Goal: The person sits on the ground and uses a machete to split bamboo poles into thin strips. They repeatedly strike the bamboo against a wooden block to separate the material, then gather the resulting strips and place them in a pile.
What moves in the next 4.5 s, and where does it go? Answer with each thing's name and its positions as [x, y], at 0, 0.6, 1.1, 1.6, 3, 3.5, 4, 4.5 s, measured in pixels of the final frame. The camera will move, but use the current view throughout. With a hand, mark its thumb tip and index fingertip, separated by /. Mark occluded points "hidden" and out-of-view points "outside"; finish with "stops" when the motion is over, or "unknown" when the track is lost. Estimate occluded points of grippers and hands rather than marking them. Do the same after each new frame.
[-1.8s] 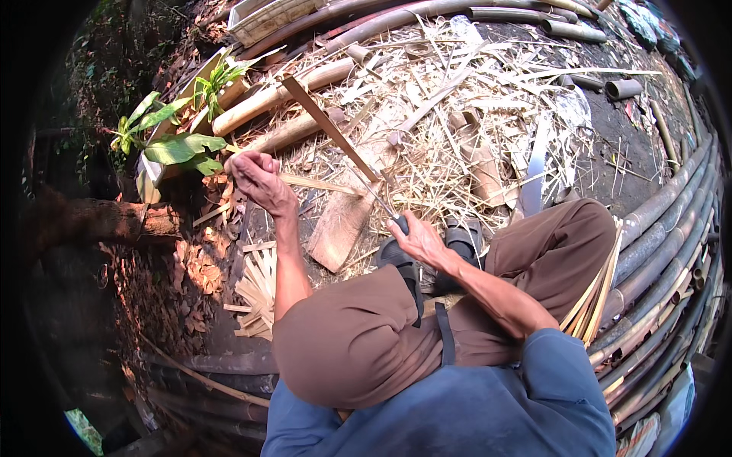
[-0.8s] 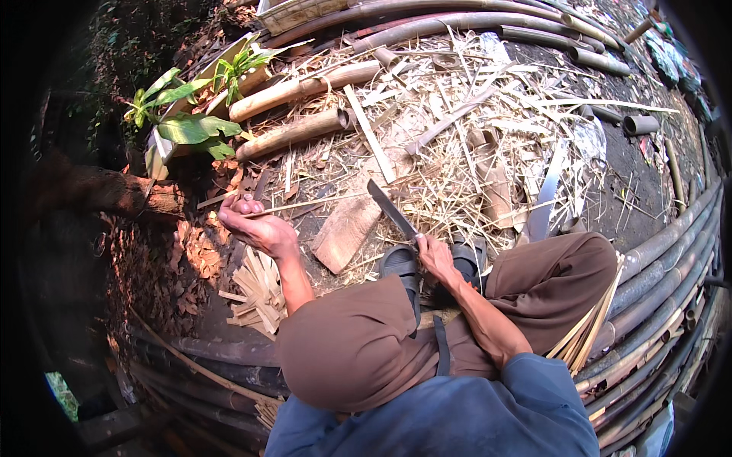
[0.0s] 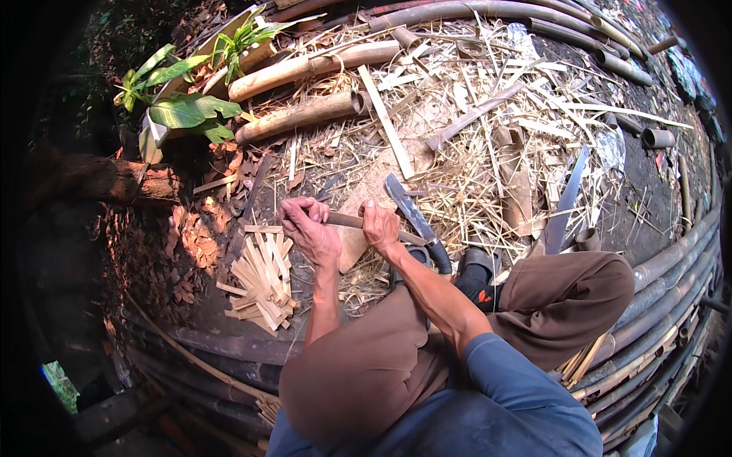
machete with black handle: [417, 222] [417, 222] [417, 222] [417, 222] [417, 222] [417, 222] [421, 224] [428, 235]
thin bamboo strip with brown skin: [355, 222] [324, 239] [348, 238] [336, 246] [289, 421] hidden hidden hidden
thin pale bamboo strip: [385, 122] [384, 113] [333, 168] [323, 240] [291, 426] hidden hidden hidden
left hand: [280, 204]/[304, 205] [227, 225]/[246, 228] [240, 212]/[256, 215] [246, 223]/[264, 214] outside [274, 444]/[278, 450] [372, 181]/[372, 172] [447, 144]/[441, 131]
right hand: [368, 203]/[363, 215] [406, 165]/[415, 155] [417, 211]/[413, 205] [431, 254]/[423, 243] [449, 251]/[457, 235] [427, 257]/[439, 241] [429, 249]/[425, 235] [418, 261]/[426, 244]

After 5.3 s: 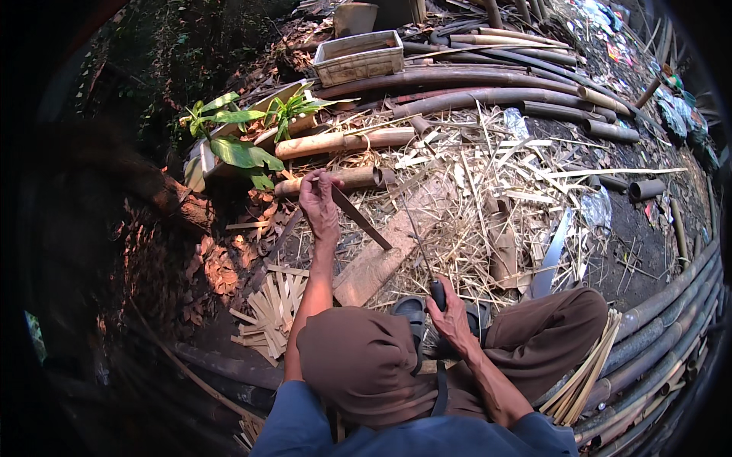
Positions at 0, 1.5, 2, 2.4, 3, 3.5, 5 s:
machete with black handle: [426, 257] [362, 237] [384, 246] [396, 253] [379, 237] [407, 251] [406, 262]
thick brown bamboo slat: [353, 213] [352, 236] [361, 238] [347, 228] [355, 227] [348, 222] [355, 232]
left hand: [325, 175]/[325, 175] [281, 223]/[298, 229] [285, 224]/[304, 240] [278, 216]/[288, 217] [289, 214]/[296, 222] [283, 202]/[292, 205] [293, 214]/[306, 218]
right hand: [429, 299]/[437, 277] [372, 284]/[376, 286] [385, 279]/[390, 286] [395, 279]/[401, 285] [380, 274]/[386, 274] [405, 282]/[409, 286] [403, 285]/[410, 286]

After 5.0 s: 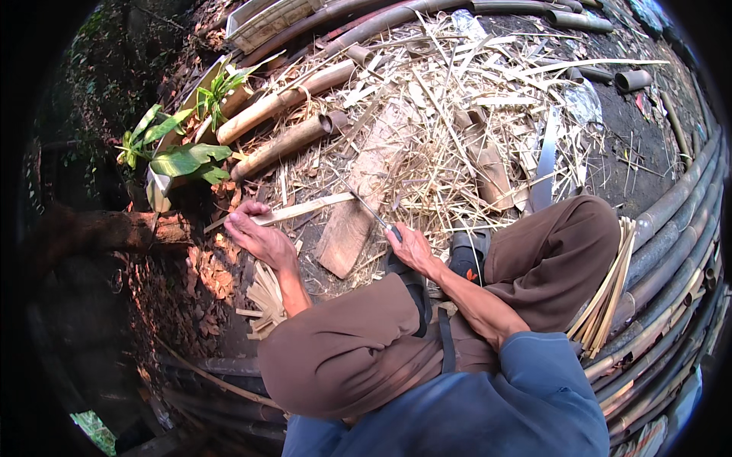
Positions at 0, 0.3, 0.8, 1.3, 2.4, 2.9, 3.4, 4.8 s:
machete with black handle: [375, 216] [367, 215] [334, 214] [371, 209] [395, 208] [311, 221] [390, 211] [333, 220]
thick brown bamboo slat: [300, 209] [294, 218] [309, 216] [308, 217] [294, 200] [316, 212] [314, 207] [305, 206]
left hand: [231, 216]/[249, 211] [225, 228]/[249, 230] [230, 237]/[260, 240] [226, 236]/[255, 239] [268, 194]/[263, 188] [232, 215]/[256, 220] [225, 212]/[244, 204] [227, 213]/[252, 218]
right hand: [386, 234]/[396, 232] [380, 236]/[387, 237] [361, 238]/[368, 234] [388, 233]/[399, 233] [401, 234]/[407, 230] [351, 252]/[356, 243] [400, 230]/[410, 233] [360, 249]/[368, 244]

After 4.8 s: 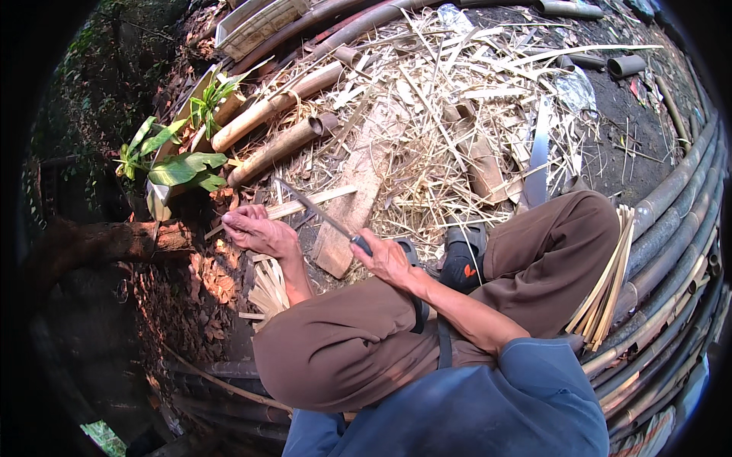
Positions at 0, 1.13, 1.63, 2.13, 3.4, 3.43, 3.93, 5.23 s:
machete with black handle: [327, 218] [340, 216] [372, 212] [384, 209] [345, 220] [336, 223] [371, 213] [385, 204]
thick brown bamboo slat: [297, 206] [297, 203] [295, 202] [300, 228] [285, 227] [284, 229] [295, 218] [290, 215]
left hand: [222, 215]/[246, 219] [225, 216]/[244, 219] [220, 214]/[238, 216] [248, 248]/[270, 217] [234, 242]/[249, 238] [236, 242]/[251, 239] [245, 229]/[258, 228] [296, 205]/[302, 202]
right hand: [355, 247]/[363, 241] [360, 240]/[370, 238] [379, 239]/[390, 237] [394, 227]/[404, 238] [374, 246]/[384, 246] [374, 247]/[382, 245] [384, 237]/[391, 231] [399, 226]/[405, 236]

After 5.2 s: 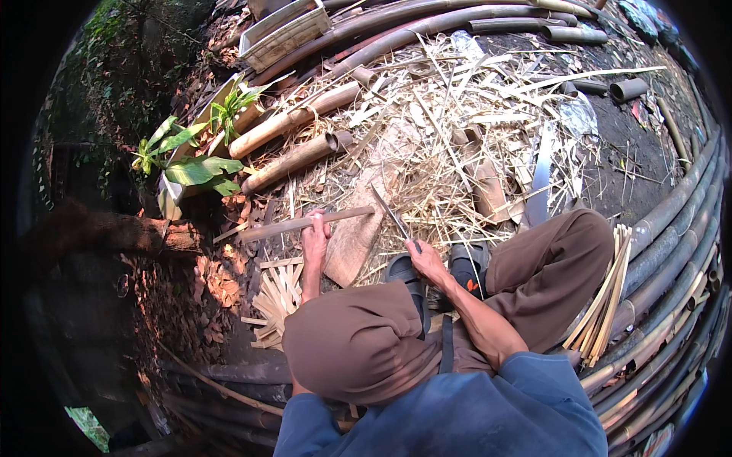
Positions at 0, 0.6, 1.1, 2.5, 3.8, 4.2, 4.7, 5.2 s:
machete with black handle: [396, 221] [402, 229] [355, 233] [379, 233] [362, 182] [344, 191] [345, 193] [338, 181]
thick brown bamboo slat: [305, 223] [325, 222] [313, 234] [318, 233] [323, 201] [340, 202] stops
left hand: [313, 213]/[318, 212] [253, 231]/[277, 234] [252, 248]/[276, 249] [261, 252]/[277, 245] [301, 191]/[327, 180] [331, 191]/[356, 194] [330, 193]/[358, 193] [130, 165]/[148, 115]
right hand: [408, 241]/[413, 252] [397, 254]/[406, 255] [387, 258]/[395, 258] [403, 258]/[415, 257] [397, 227]/[395, 202] [384, 230]/[378, 210] [383, 236]/[376, 212] [386, 231]/[379, 199]

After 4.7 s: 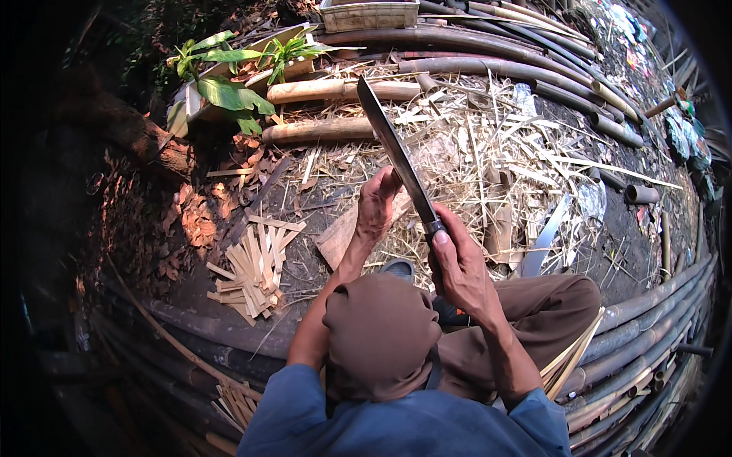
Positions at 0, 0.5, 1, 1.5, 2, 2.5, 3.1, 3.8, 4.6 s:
machete with black handle: [412, 181] [411, 166] [420, 171] [423, 165] [450, 147] [458, 149] [437, 170] [421, 172] [406, 189]
thick brown bamboo slat: [391, 185] [403, 183] [412, 184] [407, 184] [437, 157] [446, 149] [439, 151] [431, 141] [424, 142]
left hand: [389, 175]/[406, 186] [238, 21]/outside [451, 20]/[442, 14] [433, 147]/[427, 127] [462, 134]/[452, 125] [469, 131]/[460, 124] [465, 129]/[456, 123] [447, 116]/[437, 115] [449, 113]/[430, 95]
right hand: [437, 235]/[431, 210] [440, 231]/[441, 199] [434, 227]/[433, 199] [432, 206]/[434, 198] [461, 192]/[463, 184] [466, 188]/[471, 181] [450, 207]/[454, 199] [433, 210]/[439, 206] [416, 206]/[418, 220]

